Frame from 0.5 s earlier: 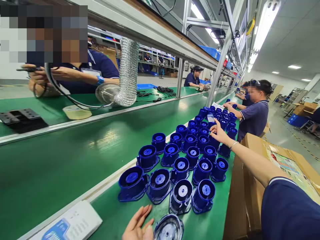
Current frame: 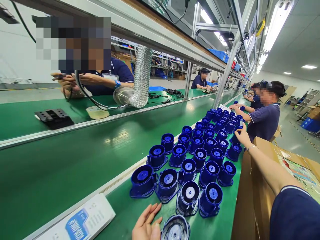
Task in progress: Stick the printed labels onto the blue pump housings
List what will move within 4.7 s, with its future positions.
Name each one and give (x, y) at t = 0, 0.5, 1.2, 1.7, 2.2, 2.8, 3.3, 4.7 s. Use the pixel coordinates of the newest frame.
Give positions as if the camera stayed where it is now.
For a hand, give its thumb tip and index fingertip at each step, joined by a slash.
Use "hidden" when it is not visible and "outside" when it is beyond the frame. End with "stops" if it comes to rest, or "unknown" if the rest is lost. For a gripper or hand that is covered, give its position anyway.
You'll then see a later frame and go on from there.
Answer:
blue pump housing: (175, 231) (175, 231) (175, 231) (159, 233) hidden outside outside outside
blue and white printed label: (241, 124) (221, 117) (223, 105) (127, 160) outside outside outside outside
left hand: (152, 211)/(147, 207) (151, 213)/(148, 206) (158, 227)/(154, 206) outside/(158, 220) unknown
right hand: (234, 131)/(242, 122) (218, 123)/(222, 115) (218, 120)/(225, 104) (133, 165)/(142, 141) outside outside unknown

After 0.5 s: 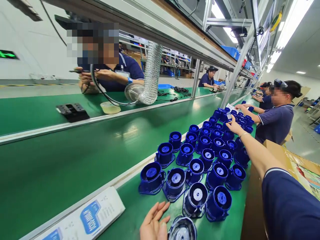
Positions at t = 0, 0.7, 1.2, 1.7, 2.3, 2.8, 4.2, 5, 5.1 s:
blue pump housing: (182, 231) (182, 231) (167, 230) hidden outside outside outside outside outside
blue and white printed label: (230, 117) (234, 104) (144, 160) outside outside outside outside outside outside
left hand: (160, 210)/(157, 202) (167, 226)/(163, 203) outside/(167, 218) unknown
right hand: (227, 123)/(231, 115) (228, 119)/(237, 104) (151, 166)/(158, 140) outside outside unknown

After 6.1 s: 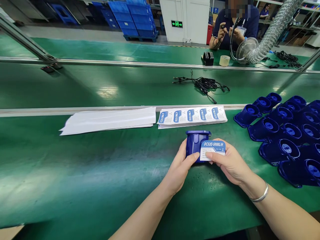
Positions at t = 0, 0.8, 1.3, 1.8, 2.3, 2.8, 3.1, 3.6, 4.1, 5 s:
blue pump housing: (197, 146) (197, 146) (197, 146) (196, 145) (197, 146) (197, 146) (196, 150) (196, 147) (195, 148) (201, 154)
blue and white printed label: (213, 150) (213, 150) (213, 150) (213, 151) (213, 150) (213, 150) (211, 155) (213, 148) (208, 149) (210, 156)
left hand: (199, 150)/(196, 137) (199, 150)/(196, 137) (200, 150)/(197, 138) (204, 154)/(197, 139) (205, 154)/(197, 138) (205, 155)/(196, 138) (200, 147)/(197, 139) (207, 159)/(200, 141) (196, 148)/(196, 140) (201, 155)/(200, 145)
right hand: (206, 155)/(208, 148) (206, 154)/(209, 148) (206, 154)/(209, 149) (206, 154)/(209, 148) (207, 154)/(210, 148) (207, 154)/(210, 148) (203, 159)/(207, 152) (212, 147)/(211, 147) (218, 142)/(214, 145) (221, 145)/(233, 160)

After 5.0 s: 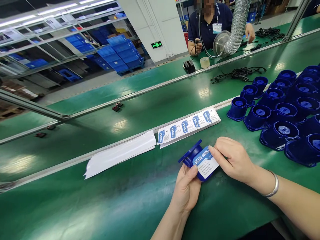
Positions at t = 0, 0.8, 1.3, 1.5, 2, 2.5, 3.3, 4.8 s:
blue pump housing: (199, 162) (195, 168) (209, 169) (211, 174) (210, 180) (210, 181) (209, 178) (210, 174)
blue and white printed label: (206, 163) (199, 172) (207, 174) (208, 180) (208, 187) (210, 187) (208, 183) (208, 178)
left hand: (197, 164)/(198, 153) (186, 172)/(194, 156) (196, 159)/(215, 162) (198, 159)/(215, 159) (201, 162)/(220, 170) (213, 171)/(217, 172) (223, 182)/(217, 170) (223, 174)/(215, 166)
right hand: (211, 150)/(226, 161) (205, 151)/(204, 155) (217, 143)/(201, 144) (220, 151)/(200, 150) (216, 160)/(202, 162) (210, 161)/(201, 162) (206, 159)/(199, 163) (205, 156)/(198, 154)

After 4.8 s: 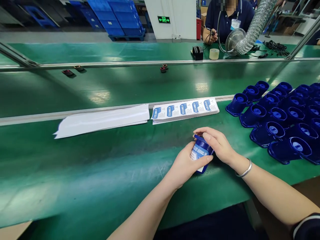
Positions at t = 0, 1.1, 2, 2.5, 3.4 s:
blue pump housing: (202, 154) (204, 153) (208, 150) (206, 149) (199, 148)
blue and white printed label: (199, 157) (203, 157) (206, 153) (203, 152) (196, 147)
left hand: (214, 156)/(206, 150) (208, 149)/(207, 150) (200, 141)/(205, 140) (210, 150)/(208, 142) (204, 143)/(200, 139)
right hand: (202, 135)/(194, 135) (204, 137)/(198, 135) (215, 133)/(205, 129) (208, 133)/(202, 131) (206, 132)/(201, 127)

